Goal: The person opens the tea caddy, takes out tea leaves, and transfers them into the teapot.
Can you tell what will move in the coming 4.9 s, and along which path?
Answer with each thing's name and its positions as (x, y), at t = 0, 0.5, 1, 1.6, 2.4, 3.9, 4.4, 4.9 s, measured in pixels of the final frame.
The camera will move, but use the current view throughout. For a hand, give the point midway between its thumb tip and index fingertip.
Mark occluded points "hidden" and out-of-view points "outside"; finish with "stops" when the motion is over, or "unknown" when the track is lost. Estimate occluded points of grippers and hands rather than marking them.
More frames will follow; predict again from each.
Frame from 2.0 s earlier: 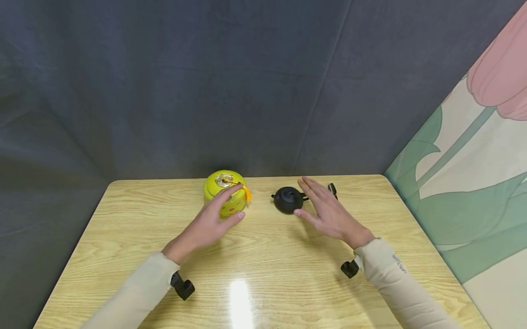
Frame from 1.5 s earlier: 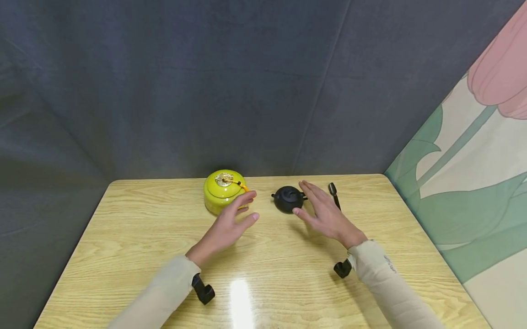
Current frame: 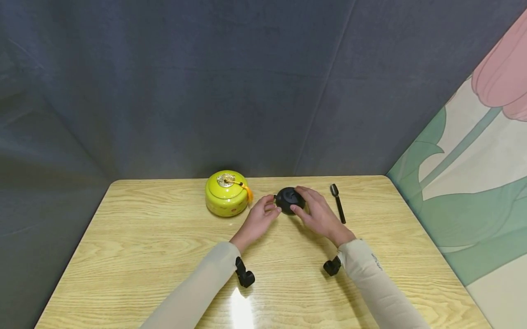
black teapot lid: (289, 196) (289, 196) (289, 194) (290, 194) (290, 192) (294, 224) stops
right hand: (299, 197) (299, 195) (298, 193) (298, 193) (300, 193) (303, 224) stops

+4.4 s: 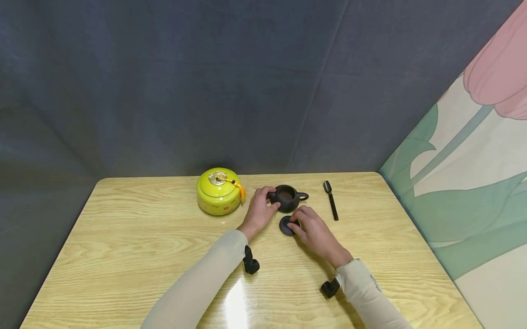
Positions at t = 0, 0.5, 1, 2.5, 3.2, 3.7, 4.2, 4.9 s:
left hand: (284, 197) (280, 196) (266, 202) (212, 190) stops
right hand: (295, 225) (298, 222) (292, 214) (243, 184) (226, 177) stops

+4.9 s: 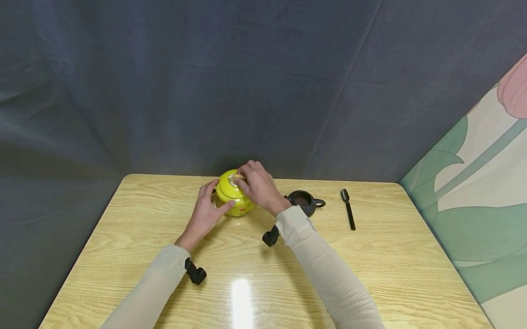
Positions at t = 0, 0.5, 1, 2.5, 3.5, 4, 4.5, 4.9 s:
yellow tea caddy lid with tassel: (234, 183) (236, 181) (243, 191) (241, 243) (236, 248) stops
right hand: (242, 178) (245, 175) (251, 187) (247, 239) (242, 246) (244, 246) (262, 238) (282, 231)

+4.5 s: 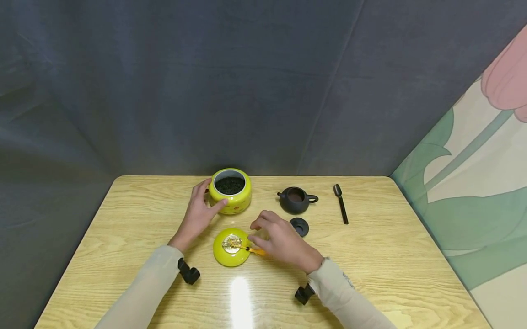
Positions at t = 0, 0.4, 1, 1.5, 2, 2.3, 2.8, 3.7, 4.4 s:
right hand: (256, 235) (276, 228) (312, 221) (337, 214) (352, 212) (352, 213) (350, 213) (355, 215) (359, 210)

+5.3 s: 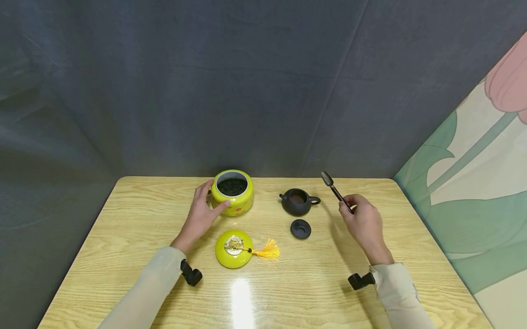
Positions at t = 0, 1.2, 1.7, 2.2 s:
black tea scoop: (338, 193) (302, 188) (286, 188) (272, 185)
right hand: (349, 202) (318, 195) (301, 194) (288, 190)

